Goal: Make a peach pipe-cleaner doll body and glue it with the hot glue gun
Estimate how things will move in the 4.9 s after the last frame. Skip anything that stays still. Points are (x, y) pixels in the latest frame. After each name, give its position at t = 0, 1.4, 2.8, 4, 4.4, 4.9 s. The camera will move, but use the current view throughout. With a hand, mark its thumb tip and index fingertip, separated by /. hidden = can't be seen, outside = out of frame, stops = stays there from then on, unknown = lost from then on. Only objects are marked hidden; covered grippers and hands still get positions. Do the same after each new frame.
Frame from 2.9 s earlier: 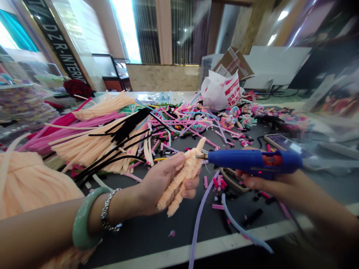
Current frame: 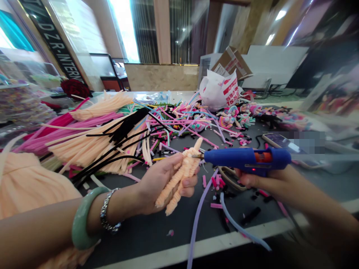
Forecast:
blue hot glue gun: (248, 159) (248, 157) (242, 157) (239, 154) stops
left hand: (185, 155)/(198, 166) (186, 155)/(199, 166) (186, 155)/(197, 166) (186, 156)/(190, 161) stops
right hand: (237, 179)/(233, 174) (236, 177)/(227, 165) (229, 174)/(230, 171) (226, 167)/(233, 170) (226, 165)/(236, 171) (227, 165)/(239, 173)

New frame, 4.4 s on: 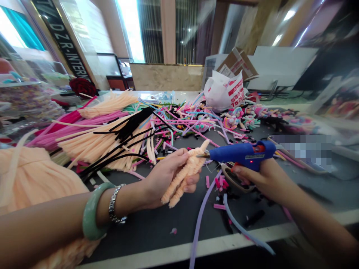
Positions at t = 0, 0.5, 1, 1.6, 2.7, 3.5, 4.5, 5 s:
blue hot glue gun: (243, 154) (244, 154) (245, 154) (248, 155) (264, 158) (259, 159) stops
right hand: (231, 166)/(241, 173) (231, 166)/(244, 175) (232, 166)/(240, 172) (233, 165)/(239, 168) (239, 170)/(238, 167) (236, 173)/(236, 169) stops

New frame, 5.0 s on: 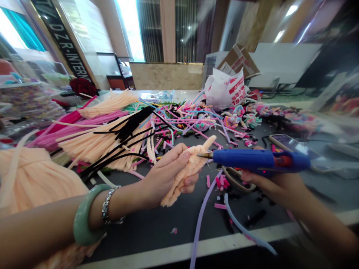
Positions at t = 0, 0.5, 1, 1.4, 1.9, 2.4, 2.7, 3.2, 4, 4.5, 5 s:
right hand: (237, 173)/(243, 171) (235, 172)/(242, 168) (233, 172)/(243, 169) (234, 172)/(238, 170) (238, 175)/(236, 168) (241, 179)/(240, 175) (239, 177)/(239, 172) (235, 170)/(238, 165) (238, 168)/(238, 167) (234, 171)/(235, 167) (238, 169)/(238, 167)

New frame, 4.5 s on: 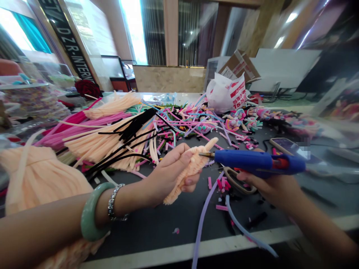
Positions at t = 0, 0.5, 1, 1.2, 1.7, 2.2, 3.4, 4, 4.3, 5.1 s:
blue hot glue gun: (258, 162) (262, 161) (269, 161) (269, 161) (266, 162) (261, 164) (250, 173) stops
left hand: (195, 152)/(192, 159) (193, 152)/(192, 158) (203, 166)/(195, 162) (203, 162)/(197, 162) (198, 157)/(202, 162) (197, 155)/(199, 162) (192, 153)/(197, 162) (191, 153)/(193, 161) stops
right hand: (235, 172)/(236, 168) (240, 171)/(240, 169) (244, 171)/(242, 172) (245, 169)/(242, 173) (242, 172)/(243, 171) (240, 175)/(245, 175) (233, 182)/(233, 177) (232, 184)/(231, 174) (232, 183)/(231, 174) (232, 183)/(234, 179)

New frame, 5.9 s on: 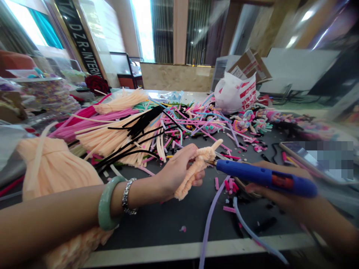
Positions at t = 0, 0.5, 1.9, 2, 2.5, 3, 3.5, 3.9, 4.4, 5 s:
peach pipe-cleaner doll body: (196, 167) (196, 168) (198, 172) (198, 172) (198, 170) (196, 169) (195, 166) (193, 165) (192, 162) (192, 160)
blue hot glue gun: (263, 176) (266, 174) (253, 173) (253, 173) (251, 173) (248, 173) (245, 175) (242, 177) (232, 181) (229, 184)
left hand: (199, 149)/(203, 159) (198, 152)/(206, 158) (202, 158)/(202, 166) (202, 158)/(202, 166) (201, 156)/(201, 165) (198, 156)/(200, 163) (198, 154)/(201, 160) (197, 152)/(203, 157) (196, 150)/(199, 156) (194, 148)/(200, 155)
right hand: (244, 188)/(245, 178) (245, 185)/(247, 183) (242, 188)/(244, 186) (241, 189)/(243, 186) (241, 188)/(240, 185) (238, 185)/(237, 182) (233, 186)/(235, 184) (229, 187)/(234, 185) (225, 188)/(225, 183) (227, 189)/(223, 181)

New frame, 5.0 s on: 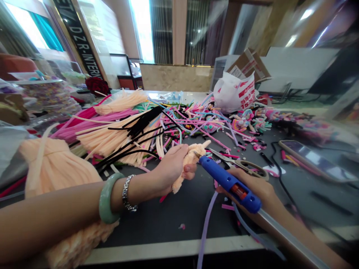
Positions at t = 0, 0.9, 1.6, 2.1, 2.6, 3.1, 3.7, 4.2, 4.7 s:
blue hot glue gun: (228, 182) (241, 183) (239, 183) (240, 184) (237, 183) (237, 185) (240, 183) (243, 173) (243, 164)
right hand: (225, 187)/(221, 179) (238, 182)/(227, 173) (236, 183)/(226, 173) (230, 184)/(225, 174) (229, 185)/(224, 175) (231, 186)/(225, 175) (227, 182)/(226, 176) (227, 179)/(227, 183) (227, 176)/(226, 177)

